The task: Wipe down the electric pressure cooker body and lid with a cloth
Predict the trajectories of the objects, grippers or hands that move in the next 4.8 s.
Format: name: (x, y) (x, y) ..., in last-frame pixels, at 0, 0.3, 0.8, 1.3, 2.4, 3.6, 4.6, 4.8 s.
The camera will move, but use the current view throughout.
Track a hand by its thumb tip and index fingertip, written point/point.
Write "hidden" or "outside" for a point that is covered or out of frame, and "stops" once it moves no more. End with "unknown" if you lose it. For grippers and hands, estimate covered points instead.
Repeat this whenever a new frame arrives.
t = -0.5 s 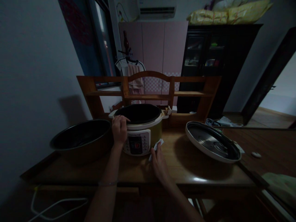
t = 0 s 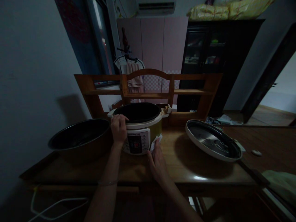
white cleaning cloth: (156, 142) (156, 142) (158, 135) (157, 128) (159, 133) (158, 145) (154, 125) (154, 125)
right hand: (149, 152)/(158, 139) (151, 151)/(159, 139) (152, 141)/(161, 131) (149, 138)/(159, 126) (157, 136)/(162, 127) (158, 142)/(160, 139) (144, 140)/(153, 123) (143, 141)/(153, 125)

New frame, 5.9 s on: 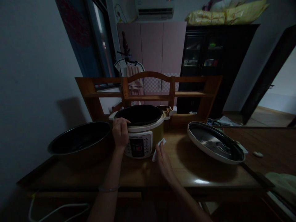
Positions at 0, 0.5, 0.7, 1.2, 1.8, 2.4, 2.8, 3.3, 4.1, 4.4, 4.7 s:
white cleaning cloth: (158, 147) (157, 141) (159, 133) (157, 129) (158, 136) (158, 146) (157, 147) (159, 134) (158, 141) (158, 149) (155, 151)
right hand: (158, 146)/(161, 140) (153, 146)/(160, 136) (151, 143)/(160, 130) (150, 143)/(157, 128) (153, 146)/(160, 133) (155, 148)/(161, 141) (152, 152)/(160, 141) (152, 144)/(160, 130) (155, 149)/(161, 137) (160, 152)/(159, 143) (156, 152)/(158, 143)

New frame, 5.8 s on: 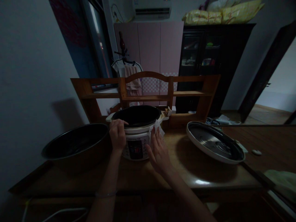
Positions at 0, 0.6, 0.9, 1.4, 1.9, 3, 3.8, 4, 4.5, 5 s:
white cleaning cloth: (156, 129) (159, 144) (160, 148) (158, 141) (158, 144) (160, 136) (159, 140) (161, 146) (159, 139) (159, 135)
right hand: (147, 145)/(154, 129) (154, 154)/(159, 142) (156, 156)/(159, 146) (153, 155)/(155, 140) (155, 158)/(157, 144) (153, 149)/(158, 133) (153, 153)/(158, 139) (154, 156)/(160, 143) (152, 153)/(159, 138) (152, 150)/(157, 134)

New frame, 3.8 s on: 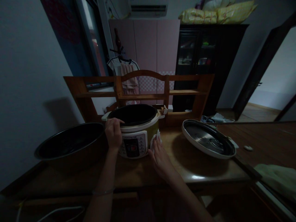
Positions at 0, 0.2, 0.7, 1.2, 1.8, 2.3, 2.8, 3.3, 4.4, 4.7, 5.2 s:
white cleaning cloth: (155, 138) (157, 143) (156, 137) (155, 133) (155, 134) (156, 138) (155, 131) (155, 133) (157, 131) (155, 132) (154, 134)
right hand: (149, 150)/(154, 136) (151, 153)/(156, 141) (148, 150)/(155, 136) (148, 147)/(153, 132) (147, 148)/(154, 132) (151, 145)/(157, 133) (144, 146)/(153, 129) (146, 147)/(153, 131) (150, 147)/(153, 131) (149, 147)/(153, 131) unknown

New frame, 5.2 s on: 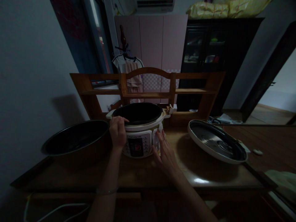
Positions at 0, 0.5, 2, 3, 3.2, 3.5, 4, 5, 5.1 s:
white cleaning cloth: (159, 134) (158, 136) (159, 144) (162, 141) (161, 141) (160, 123) (158, 130) (160, 143) (160, 142)

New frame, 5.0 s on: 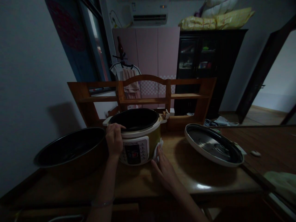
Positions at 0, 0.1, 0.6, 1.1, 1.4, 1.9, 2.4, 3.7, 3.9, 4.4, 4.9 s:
white cleaning cloth: (158, 148) (158, 147) (159, 149) (159, 150) (159, 150) (159, 151) (160, 150) (166, 145) (167, 132) (162, 130) (160, 146)

